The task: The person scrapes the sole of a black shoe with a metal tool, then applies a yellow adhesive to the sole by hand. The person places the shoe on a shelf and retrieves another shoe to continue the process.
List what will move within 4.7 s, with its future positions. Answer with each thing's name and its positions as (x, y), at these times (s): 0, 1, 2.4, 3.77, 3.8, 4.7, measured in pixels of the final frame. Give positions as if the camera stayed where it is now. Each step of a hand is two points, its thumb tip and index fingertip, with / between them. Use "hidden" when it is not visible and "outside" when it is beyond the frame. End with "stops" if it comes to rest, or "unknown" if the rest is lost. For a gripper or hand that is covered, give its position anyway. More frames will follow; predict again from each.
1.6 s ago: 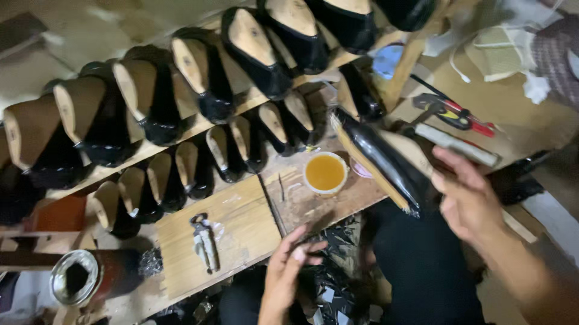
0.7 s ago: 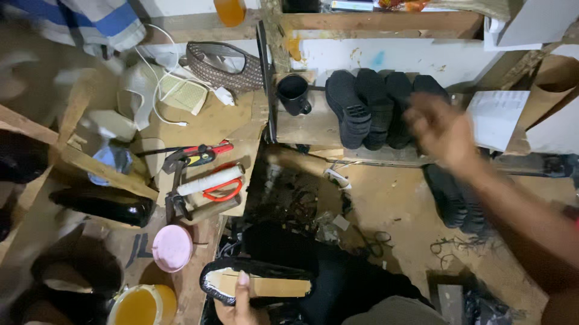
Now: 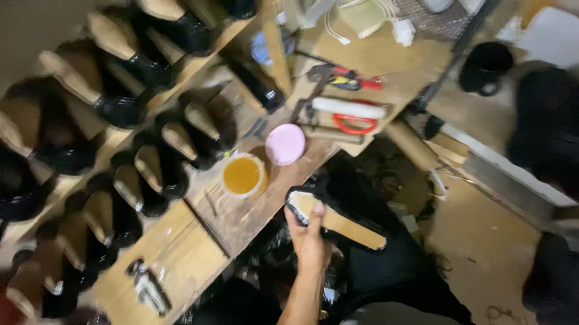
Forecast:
black shoe on wooden last: (337, 219) (352, 237) (325, 223) (309, 229) (310, 229) (330, 230)
black rubber sole: hidden (358, 237) (325, 236) (306, 246) (307, 246) (327, 225)
left hand: (320, 207)/(300, 194) (337, 234)/(316, 208) (268, 232)/(281, 224) (253, 246)/(262, 232) (255, 247)/(263, 232) (296, 230)/(277, 204)

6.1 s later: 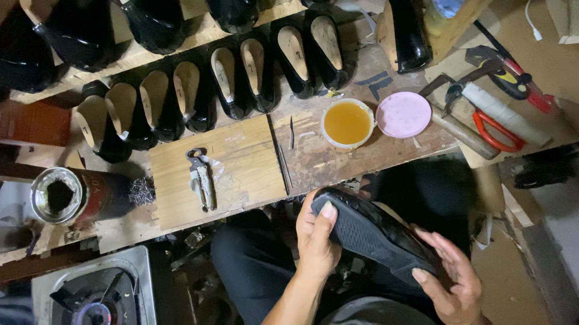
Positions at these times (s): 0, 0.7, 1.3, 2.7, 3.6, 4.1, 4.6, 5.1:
black shoe on wooden last: (385, 221) (355, 228) (361, 227) (309, 243) (330, 218) (343, 225) (351, 233) (345, 228)
black rubber sole: (373, 238) (365, 217) (548, 221) hidden hidden hidden hidden hidden
left hand: (330, 208)/(340, 192) (351, 225)/(334, 186) (348, 225)/(349, 194) (278, 224)/(299, 205) (299, 190)/(315, 163) (314, 199)/(328, 169) (332, 218)/(335, 182) (320, 207)/(328, 175)
right hand: (419, 270)/(433, 234) (409, 252)/(415, 225) outside (344, 155)/(351, 125) (345, 255)/(326, 218) (353, 268)/(333, 254) (366, 215)/(351, 198) (356, 249)/(338, 236)

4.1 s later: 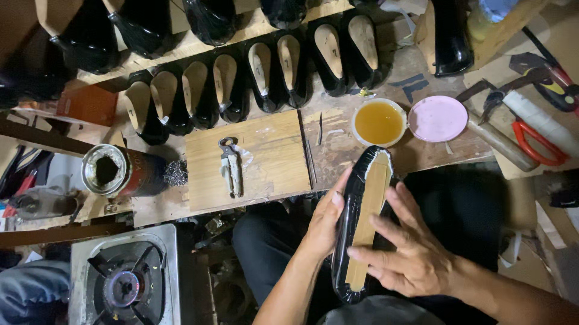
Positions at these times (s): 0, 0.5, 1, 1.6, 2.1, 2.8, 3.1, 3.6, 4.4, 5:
black shoe on wooden last: (364, 223) (371, 232) (365, 227) (335, 210) (327, 207) (350, 196) (354, 200) (354, 206) (347, 206) (348, 208)
left hand: (338, 194)/(353, 167) (354, 214)/(359, 180) (343, 203)/(352, 173) (305, 186)/(331, 172) (295, 184)/(316, 157) (322, 178)/(331, 150) (327, 177)/(338, 152) (332, 177)/(347, 156) (320, 175)/(339, 156) (322, 189)/(329, 160)
right hand: (371, 265)/(353, 249) (389, 215)/(375, 197) (376, 247)/(359, 233) (383, 182)/(379, 164) (380, 159)/(391, 154) (366, 272)/(347, 254) (364, 274)/(345, 254) (362, 287)/(342, 268) (370, 293)/(348, 273) (366, 297)/(347, 275)

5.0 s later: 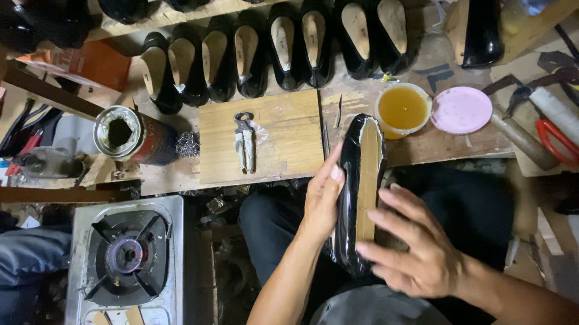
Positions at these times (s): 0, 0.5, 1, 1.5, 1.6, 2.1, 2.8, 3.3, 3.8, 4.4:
black shoe on wooden last: (361, 193) (370, 212) (342, 211) (347, 219) (353, 220) (358, 225) (359, 226) (362, 229) (359, 224) (358, 223)
left hand: (338, 171)/(345, 145) (347, 197)/(354, 161) (311, 190)/(324, 161) (321, 188)/(339, 162) (329, 191)/(347, 163) (341, 202)/(356, 170) (348, 205)/(358, 173) (354, 214)/(362, 174) (342, 191)/(355, 166) (343, 182)/(358, 163)
right hand: (375, 279)/(359, 256) (375, 233)/(361, 215) (391, 147)/(403, 119) (396, 172)/(395, 167) (375, 207)/(367, 180) (368, 212)/(357, 198) (372, 220)/(361, 207) (387, 200)/(378, 183) (369, 217)/(359, 203) (363, 236)/(353, 221)

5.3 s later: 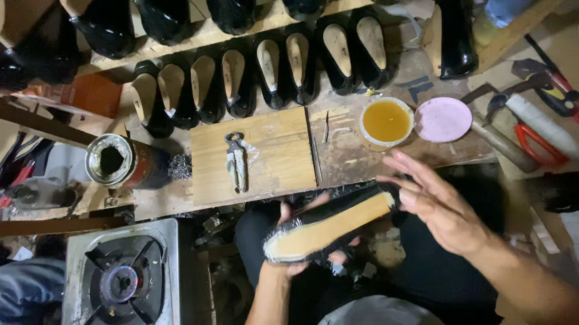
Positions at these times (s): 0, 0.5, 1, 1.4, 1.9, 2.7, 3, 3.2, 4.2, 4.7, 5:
black shoe on wooden last: (330, 226) (326, 211) (340, 192) (343, 193) (347, 197) (345, 195) (346, 195) (344, 197) (346, 196) (342, 194) (341, 195)
left hand: (292, 206)/(327, 194) (295, 216)/(313, 182) (314, 190)/(323, 165) (320, 191)/(325, 164) (323, 190)/(331, 167) (319, 185)/(336, 167) (320, 185)/(336, 167) (321, 185)/(326, 163) (321, 190)/(330, 165) (312, 186)/(331, 167) (310, 185)/(330, 168)
right hand: (409, 198)/(395, 159) (383, 150)/(395, 131) (357, 269)/(340, 238) (357, 264)/(340, 243) (353, 253)/(337, 230) (349, 267)/(332, 250) (353, 269)/(337, 253) (360, 273)/(344, 256) (361, 272)/(343, 251) (372, 230)/(363, 207) (377, 153)/(385, 120)

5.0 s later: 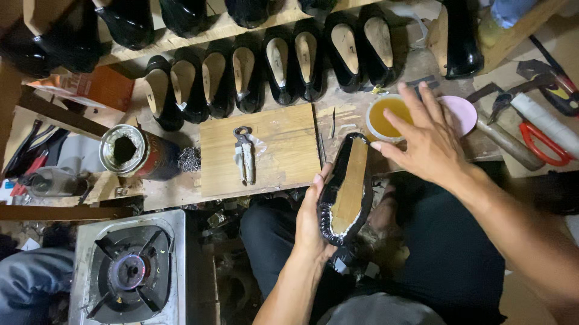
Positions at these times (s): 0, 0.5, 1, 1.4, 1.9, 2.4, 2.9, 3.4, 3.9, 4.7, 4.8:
black shoe on wooden last: (346, 189) (347, 191) (350, 189) (348, 189) (350, 191) (349, 191) (344, 189) (337, 204) (346, 212) (352, 202) (350, 200)
left hand: (316, 178)/(335, 163) (318, 177)/(341, 163) (321, 178)/(342, 165) (320, 178)/(340, 164) (318, 179)/(340, 167) (323, 185)/(328, 159) (315, 202)/(319, 165) (310, 211)/(314, 174) (320, 209)/(332, 180) (329, 205)/(332, 174) (329, 204)/(329, 173)
right hand: (382, 149)/(390, 117) (390, 147)/(399, 126) (357, 259)/(337, 234) (358, 259)/(338, 241) (363, 256)/(348, 236) (366, 270)/(348, 247) (376, 237)/(362, 215) (391, 143)/(402, 117) (375, 212)/(364, 181) (361, 243)/(351, 211) (358, 248)/(349, 216)

